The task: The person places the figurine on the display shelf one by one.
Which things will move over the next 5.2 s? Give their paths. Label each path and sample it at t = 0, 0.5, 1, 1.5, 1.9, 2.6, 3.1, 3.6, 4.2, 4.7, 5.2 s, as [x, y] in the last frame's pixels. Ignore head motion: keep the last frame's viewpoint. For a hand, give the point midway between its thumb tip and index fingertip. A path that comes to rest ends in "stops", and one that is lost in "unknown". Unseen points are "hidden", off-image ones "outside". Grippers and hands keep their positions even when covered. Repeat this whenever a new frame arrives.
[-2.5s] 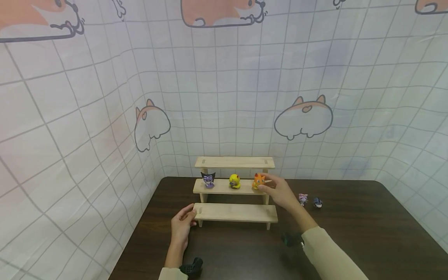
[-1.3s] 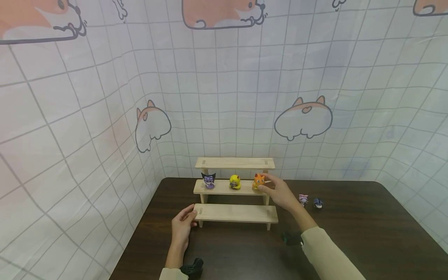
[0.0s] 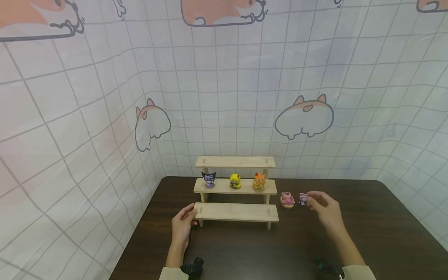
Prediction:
small dark blue figurine: [319, 203] [319, 203] [319, 203] [318, 202] [318, 201] [318, 202] [318, 202] [320, 202] [319, 203] [310, 200] [294, 202]
right hand: [303, 193] [321, 197] [320, 200] [316, 198] [314, 197] [313, 197] [313, 197] [315, 196] [314, 198] [306, 195] [290, 197]

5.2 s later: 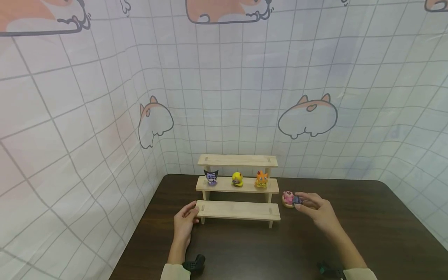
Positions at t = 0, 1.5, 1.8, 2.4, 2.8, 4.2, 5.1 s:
small dark blue figurine: [297, 201] [247, 201] [237, 202] [223, 206] [218, 206] [213, 206] [213, 206]
right hand: [292, 196] [245, 198] [236, 198] [221, 201] [216, 202] [210, 201] [210, 202]

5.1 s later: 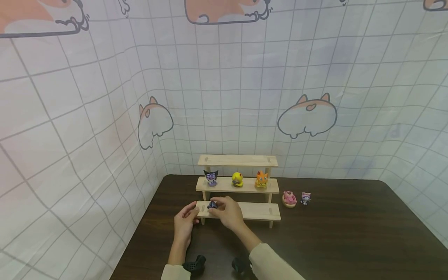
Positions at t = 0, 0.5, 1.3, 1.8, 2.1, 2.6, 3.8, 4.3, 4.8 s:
right hand: [210, 202] [213, 202] [246, 213] [293, 197] [306, 194] [308, 195] [302, 194] stops

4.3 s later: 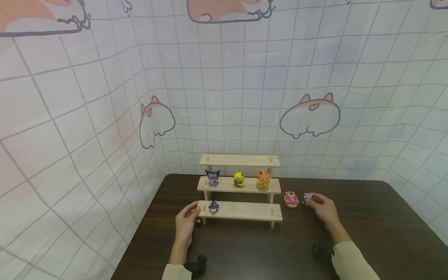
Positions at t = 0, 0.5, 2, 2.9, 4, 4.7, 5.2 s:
small white and pink figurine: [307, 199] [308, 200] [290, 200] [265, 202] [244, 204] [239, 206] [238, 206]
right hand: [304, 195] [305, 196] [288, 195] [262, 197] [242, 200] [237, 201] [236, 201]

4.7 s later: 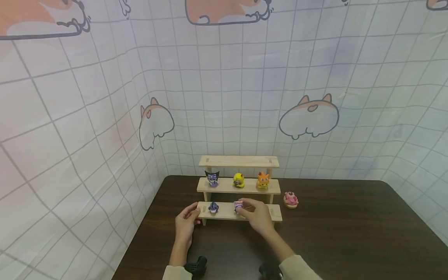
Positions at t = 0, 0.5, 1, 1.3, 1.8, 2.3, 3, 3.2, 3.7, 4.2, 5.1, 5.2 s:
right hand: [236, 202] [236, 202] [236, 202] [236, 202] [236, 202] [237, 203] [271, 206] [283, 202] [292, 199] [289, 196] stops

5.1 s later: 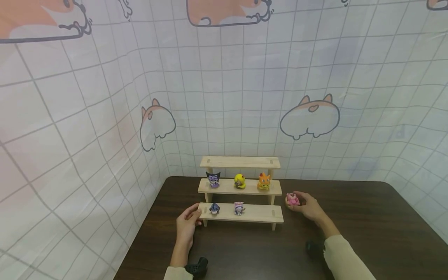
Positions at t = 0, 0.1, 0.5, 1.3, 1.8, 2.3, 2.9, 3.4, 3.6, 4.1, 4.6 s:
pink bear figurine: [293, 201] [293, 201] [293, 202] [293, 202] [295, 205] [296, 205] [295, 207] [293, 208] [291, 208] [282, 208] [271, 209]
right hand: [287, 197] [287, 198] [288, 198] [287, 199] [290, 201] [292, 202] [290, 203] [288, 204] [286, 205] [278, 205] [266, 206]

